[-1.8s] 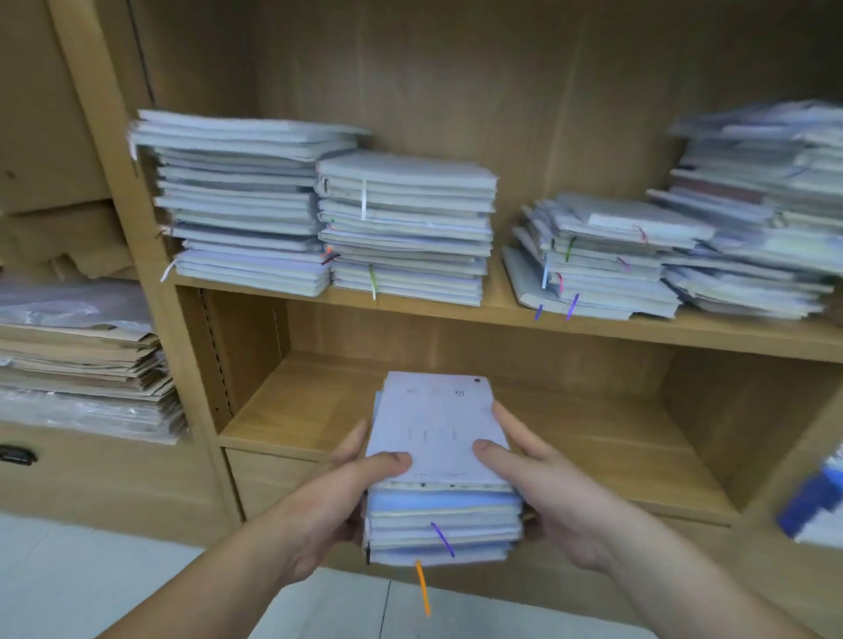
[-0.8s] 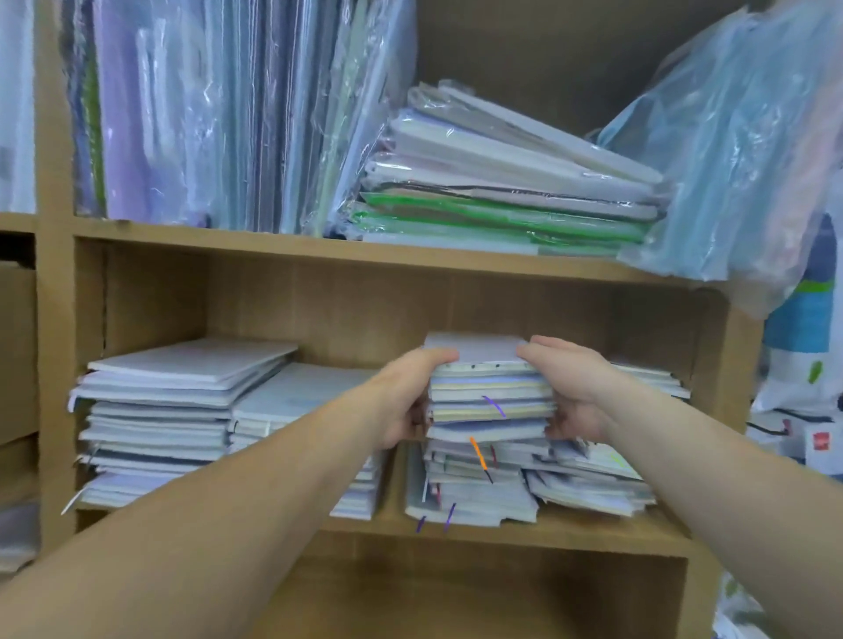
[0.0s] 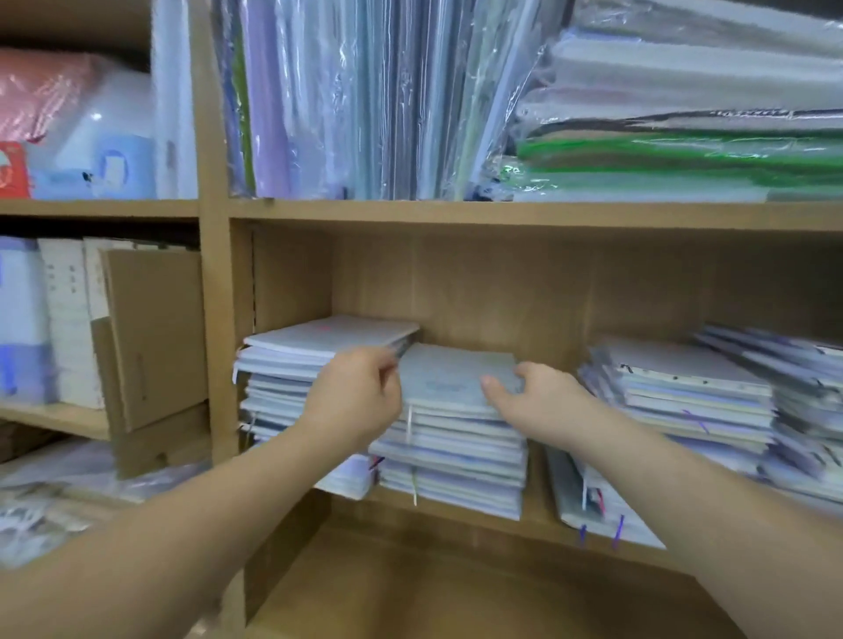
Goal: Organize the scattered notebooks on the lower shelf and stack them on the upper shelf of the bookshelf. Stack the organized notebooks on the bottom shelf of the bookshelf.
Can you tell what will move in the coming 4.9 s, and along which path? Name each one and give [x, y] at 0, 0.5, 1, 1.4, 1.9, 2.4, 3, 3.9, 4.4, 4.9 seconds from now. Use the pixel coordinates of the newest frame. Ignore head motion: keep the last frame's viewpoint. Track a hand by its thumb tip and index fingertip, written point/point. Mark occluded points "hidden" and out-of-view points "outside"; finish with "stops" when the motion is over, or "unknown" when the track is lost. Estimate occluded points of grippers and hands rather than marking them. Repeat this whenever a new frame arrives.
stack of notebooks with plaid Dream Land cover: [454, 389] [453, 390] [457, 394] [468, 410] [468, 396] [499, 570] outside outside [411, 631] [409, 628]
left hand: [389, 371]/[393, 384] [392, 381]/[394, 401] [389, 374]/[396, 380] [406, 378]/[414, 406] [429, 382]/[432, 383] [372, 588]/[402, 516] outside outside outside outside/[365, 638]
right hand: [481, 374]/[510, 370] [492, 385]/[523, 380] [506, 394]/[517, 386] [522, 407]/[531, 411] [513, 376]/[528, 377] [582, 577]/[574, 527] outside outside outside outside

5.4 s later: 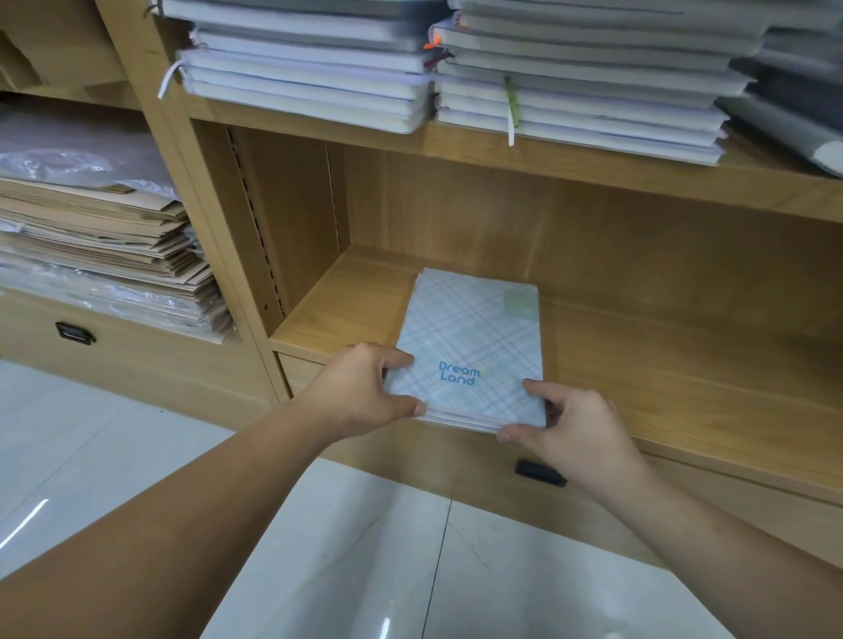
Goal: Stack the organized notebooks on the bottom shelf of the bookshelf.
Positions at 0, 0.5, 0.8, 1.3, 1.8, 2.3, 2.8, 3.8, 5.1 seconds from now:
stack of notebooks with plaid Dream Land cover: [469, 349] [472, 347] [468, 347] [471, 340] [473, 339] [455, 333] [378, 305] [368, 306] [360, 301]
left hand: [425, 408]/[408, 350] [406, 427]/[394, 401] [404, 418]/[402, 411] [425, 403]/[411, 398] [403, 412]/[404, 394] [395, 387]/[394, 371] [320, 349]/[308, 351] [302, 340]/[299, 331] [286, 339]/[296, 326]
right hand: [498, 432]/[525, 379] [500, 439]/[520, 383] [497, 428]/[518, 377] [500, 427]/[518, 368] [500, 423]/[522, 362] [479, 408]/[502, 356] [390, 368]/[419, 326] [395, 373]/[417, 384] [379, 370]/[410, 323]

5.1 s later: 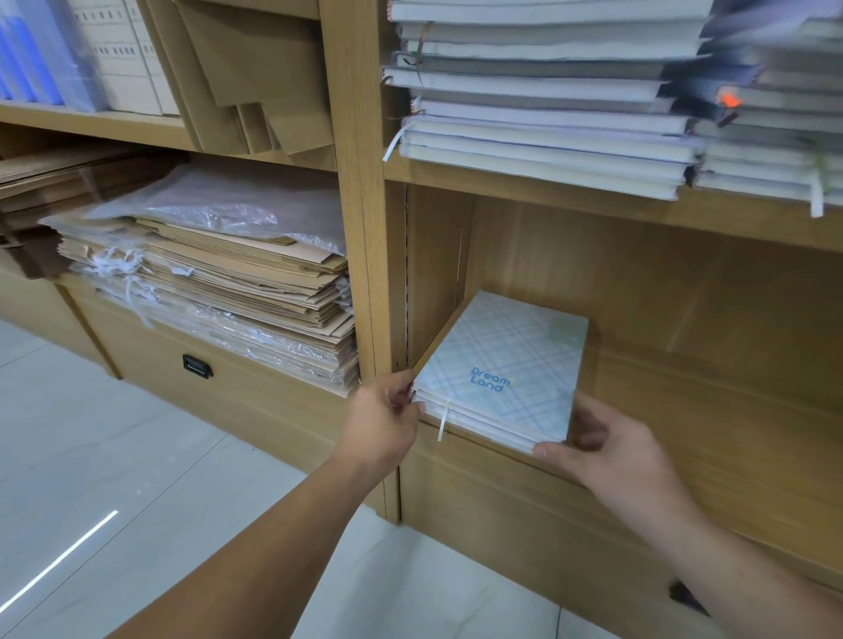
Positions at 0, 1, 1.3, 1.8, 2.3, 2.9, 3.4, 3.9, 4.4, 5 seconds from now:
stack of Scenery notebooks with white ribbon: hidden hidden hidden outside outside outside outside outside [798, 521] [777, 496]
left hand: [419, 402]/[432, 389] [415, 403]/[417, 402] [412, 404]/[412, 412] [422, 384]/[417, 370] outside outside unknown
right hand: [529, 452]/[557, 398] [529, 460]/[559, 473] [525, 455]/[550, 471] [574, 451]/[593, 469] unknown

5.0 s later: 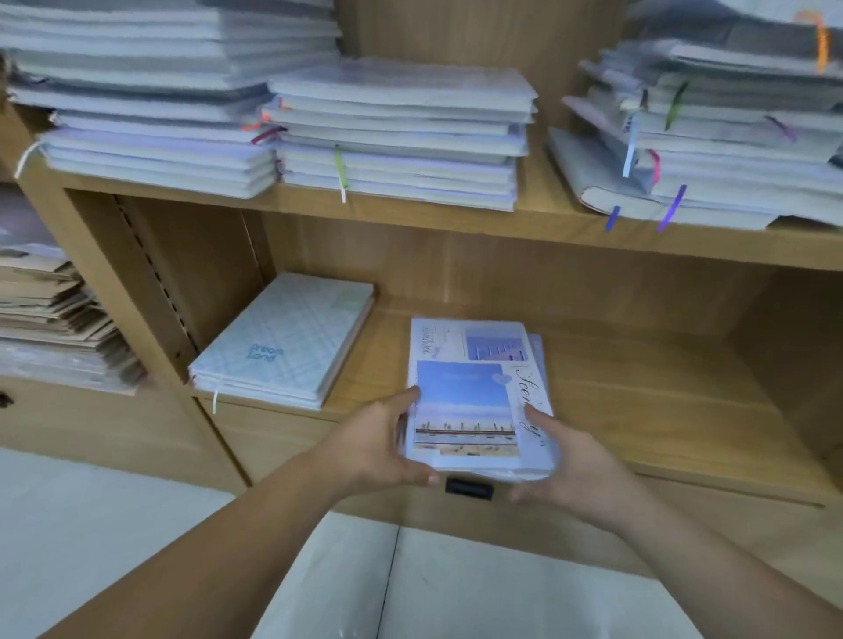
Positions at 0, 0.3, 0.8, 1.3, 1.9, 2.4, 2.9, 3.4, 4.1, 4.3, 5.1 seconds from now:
stack of Scenery notebooks with white ribbon: [477, 398] [483, 391] [475, 387] stops
left hand: [436, 484]/[437, 416] [427, 451]/[425, 398] [426, 460]/[420, 399] [424, 459]/[415, 399] [425, 464]/[427, 424] [426, 462]/[416, 430] [408, 456]/[405, 425] [414, 448]/[416, 420] [404, 464]/[409, 440] [409, 459]/[414, 437] [418, 436]/[401, 449]
right hand: [501, 505]/[520, 408] [500, 481]/[525, 411] [511, 470]/[519, 406] [499, 462]/[513, 395] [495, 467]/[510, 399] [494, 464]/[504, 401] [514, 452]/[515, 398] [510, 459]/[525, 398] [509, 475]/[521, 412] [511, 479]/[519, 410] [509, 452]/[512, 432]

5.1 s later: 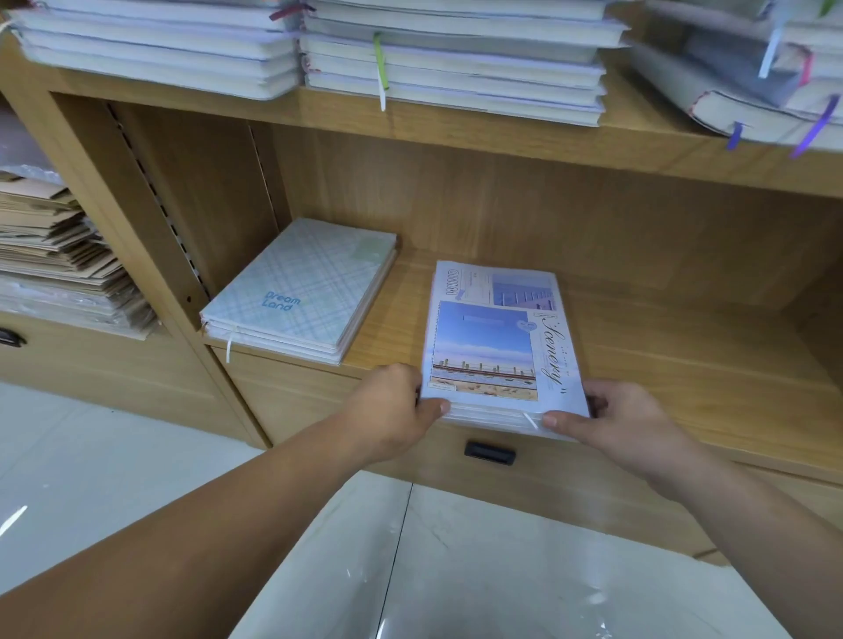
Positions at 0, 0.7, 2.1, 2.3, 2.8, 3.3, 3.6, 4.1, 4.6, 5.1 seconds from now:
stack of Scenery notebooks with white ribbon: [501, 344] [498, 345] [433, 326] [431, 324] [432, 320] [431, 317] [434, 317] [436, 314] stops
left hand: [444, 397]/[425, 410] [430, 409]/[415, 416] [368, 384]/[355, 386] [350, 392]/[350, 383] [346, 400]/[374, 346] [339, 402]/[374, 350] [353, 392]/[370, 335] [348, 390]/[377, 340] [358, 392]/[372, 328] [367, 399]/[352, 326]
right hand: [543, 419]/[545, 399] [544, 442]/[554, 420] [464, 416]/[484, 402] [455, 415]/[478, 398] [457, 407]/[471, 393] [453, 404]/[477, 390] [453, 397]/[480, 389] [457, 390]/[482, 382] [472, 406]/[487, 395] [470, 397]/[485, 394]

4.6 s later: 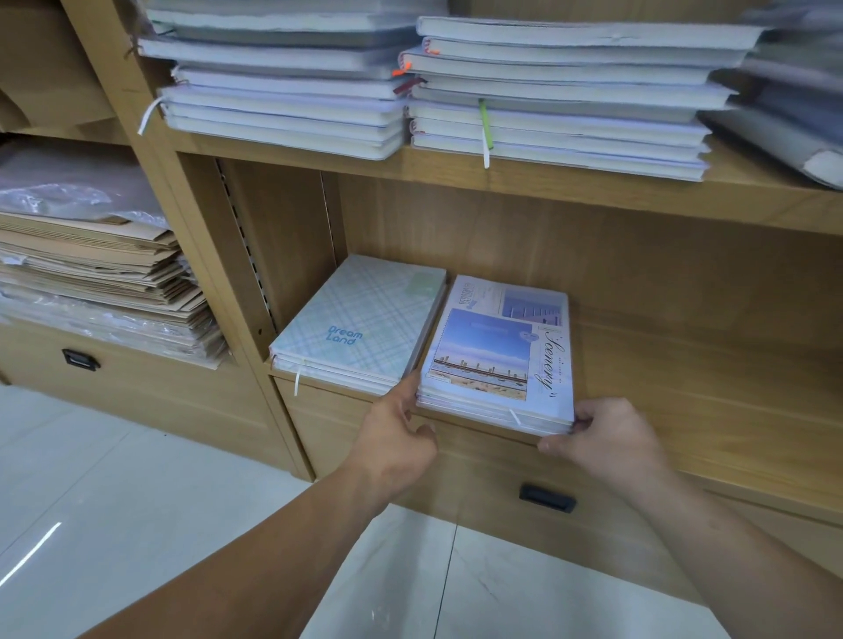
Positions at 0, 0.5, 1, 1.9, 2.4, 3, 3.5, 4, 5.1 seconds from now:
stack of Scenery notebooks with red-orange ribbons: [580, 63] [580, 63] [580, 63] [580, 63] [580, 63] [580, 63] [578, 9] [612, 41] outside
left hand: [424, 429]/[439, 365] [432, 437]/[416, 362] [410, 429]/[429, 374] [401, 443]/[412, 406] [415, 438]/[422, 392] [446, 358]/[458, 318] [443, 41]/[427, 59] outside/[469, 1] outside
right hand: [538, 448]/[554, 437] [536, 438]/[552, 437] [548, 423]/[560, 433] [541, 441]/[570, 451] [543, 436]/[568, 449] [604, 316]/[645, 372] outside outside outside

